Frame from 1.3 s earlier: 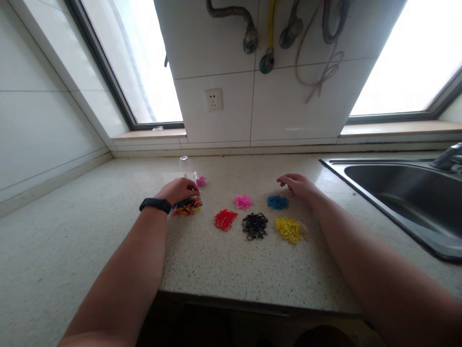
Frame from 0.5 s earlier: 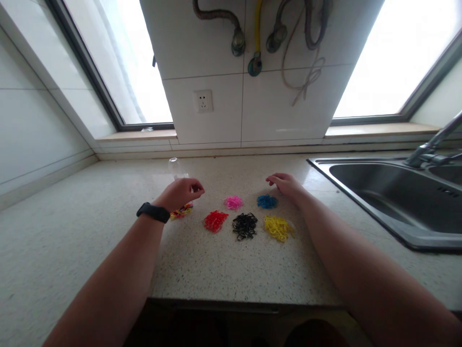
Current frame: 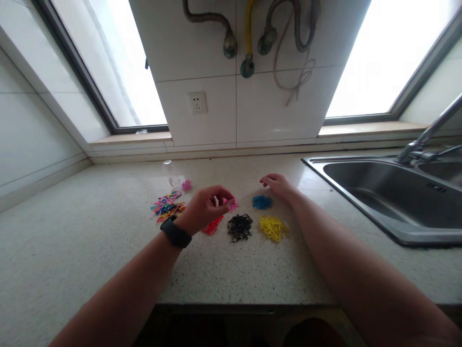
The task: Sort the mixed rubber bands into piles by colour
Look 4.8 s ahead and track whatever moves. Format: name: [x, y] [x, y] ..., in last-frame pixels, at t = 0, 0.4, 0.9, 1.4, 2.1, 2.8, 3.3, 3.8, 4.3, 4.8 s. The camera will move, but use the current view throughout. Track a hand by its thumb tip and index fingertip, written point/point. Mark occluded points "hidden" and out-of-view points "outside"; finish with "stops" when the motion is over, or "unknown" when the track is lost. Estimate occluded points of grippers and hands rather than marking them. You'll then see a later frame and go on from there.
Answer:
pink rubber band: [235, 201] [238, 204] [231, 198] [226, 194] [221, 200] hidden hidden hidden hidden hidden
left hand: [235, 203]/[233, 202] [235, 207]/[234, 204] [230, 199]/[226, 198] [226, 194]/[224, 193] [220, 198]/[220, 198] [195, 185]/[195, 187] [183, 178]/[184, 181] stops
right hand: [263, 179]/[260, 183] [261, 180]/[259, 184] [260, 183]/[258, 187] [260, 185]/[258, 188] [259, 185]/[258, 188] [259, 185]/[258, 189] [254, 180]/[253, 181] [195, 205]/[193, 205] [188, 210]/[188, 209] [196, 203]/[196, 204]

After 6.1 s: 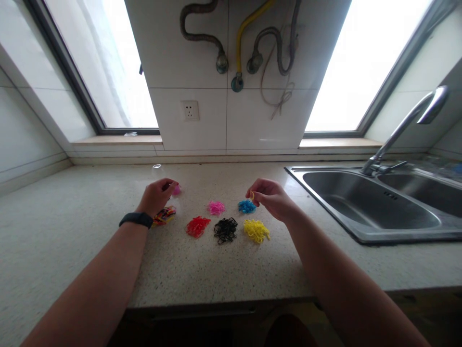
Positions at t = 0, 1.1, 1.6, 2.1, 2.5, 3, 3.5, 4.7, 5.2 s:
yellow rubber band: [252, 196] [249, 196] [251, 197] [250, 196] [254, 196] [248, 213] [255, 220] hidden hidden
left hand: [177, 184]/[177, 187] [179, 185]/[178, 187] [181, 186]/[179, 188] [181, 187]/[180, 188] [181, 187]/[180, 189] [181, 188]/[180, 189] [181, 188]/[181, 189] [167, 209]/[167, 209] [170, 212]/[167, 212]
right hand: [250, 194]/[252, 194] [247, 196]/[249, 194] [252, 192]/[253, 191] [253, 195]/[254, 192] [254, 195]/[255, 192] [250, 214]/[248, 212] [259, 220]/[254, 220] [257, 191]/[256, 193] [257, 190]/[256, 193]

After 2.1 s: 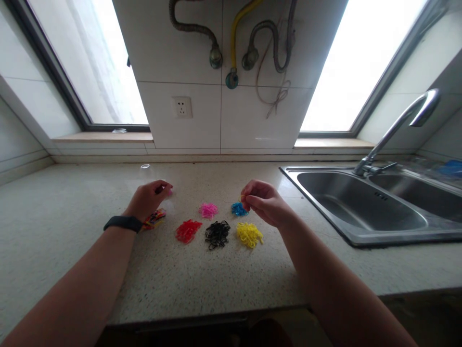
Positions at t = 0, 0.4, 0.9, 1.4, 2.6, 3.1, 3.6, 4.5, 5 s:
yellow rubber band: [243, 200] [247, 200] [242, 216] [249, 223] hidden hidden hidden hidden hidden
yellow rubber band: hidden hidden hidden hidden hidden hidden [163, 205] [223, 201] [231, 206]
left hand: [171, 188]/[171, 189] [171, 189]/[171, 190] [172, 189]/[171, 190] [172, 190]/[172, 191] [156, 212]/[156, 212] [159, 214]/[157, 214] [163, 204]/[161, 207] [219, 199]/[217, 205] [228, 204]/[228, 212]
right hand: [246, 199]/[248, 195] [247, 199]/[249, 196] [244, 217]/[241, 216] [252, 223]/[248, 223] [251, 192]/[250, 194] stops

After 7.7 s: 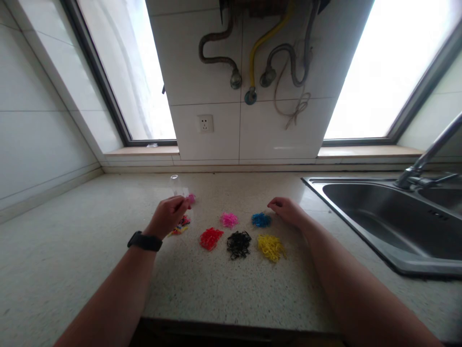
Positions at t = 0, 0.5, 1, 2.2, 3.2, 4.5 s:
yellow rubber band: hidden hidden hidden [246, 200] [270, 204] [272, 213]
left hand: [190, 200]/[190, 210] [179, 197]/[181, 205] [178, 195]/[181, 204] [182, 196]/[184, 206] stops
right hand: [269, 205]/[268, 208] [255, 205]/[252, 204] [194, 221]/[193, 220] [245, 200]/[247, 202] [272, 204]/[275, 206] [272, 214]/[273, 211]

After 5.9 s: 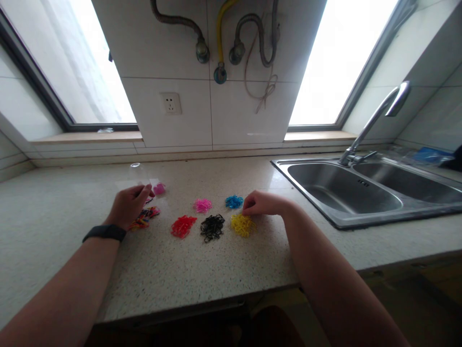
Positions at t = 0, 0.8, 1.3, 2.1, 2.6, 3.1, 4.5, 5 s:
pink rubber band: hidden hidden hidden hidden hidden hidden [184, 198] [213, 186]
pink rubber band: hidden hidden hidden hidden hidden hidden [187, 199] [217, 188]
left hand: [152, 188]/[153, 196] [147, 186]/[150, 195] [141, 189]/[142, 196] [141, 206]/[139, 208] [144, 206]/[142, 207] [146, 206]/[144, 207] [182, 197]/[183, 203] [213, 187]/[213, 191]
right hand: [243, 215]/[245, 215] [242, 190]/[251, 200] [242, 189]/[251, 198] [242, 187]/[251, 196] [242, 188]/[251, 197] [242, 188]/[251, 197] [240, 187]/[246, 197] [225, 192]/[225, 194]

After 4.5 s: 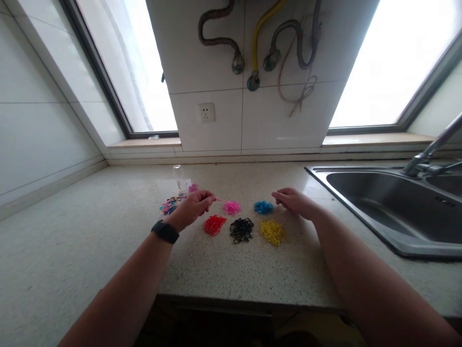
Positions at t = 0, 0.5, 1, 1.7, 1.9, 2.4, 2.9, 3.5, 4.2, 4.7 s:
pink rubber band: [216, 200] [244, 190] [244, 201] [243, 199] [241, 195] [239, 193] [233, 203] [228, 206] hidden hidden
pink rubber band: [219, 200] [249, 192] [248, 203] [250, 201] [252, 197] [258, 194] [259, 195] [257, 193] [257, 192] [238, 205]
left hand: [215, 199]/[215, 204] [245, 192]/[244, 195] [244, 202]/[241, 203] [242, 200]/[242, 200] [240, 197]/[241, 195] [238, 197]/[238, 193] [232, 205]/[233, 202] [228, 207]/[228, 204] [222, 194]/[218, 201] [222, 194]/[218, 201]
right hand: [270, 194]/[277, 204] [256, 197]/[255, 199] [251, 209]/[252, 210] [254, 204]/[256, 205] [257, 200]/[258, 202] [260, 196]/[261, 199] [260, 196]/[262, 199] [261, 194]/[262, 198] [258, 192]/[258, 198] [241, 205]/[242, 206]

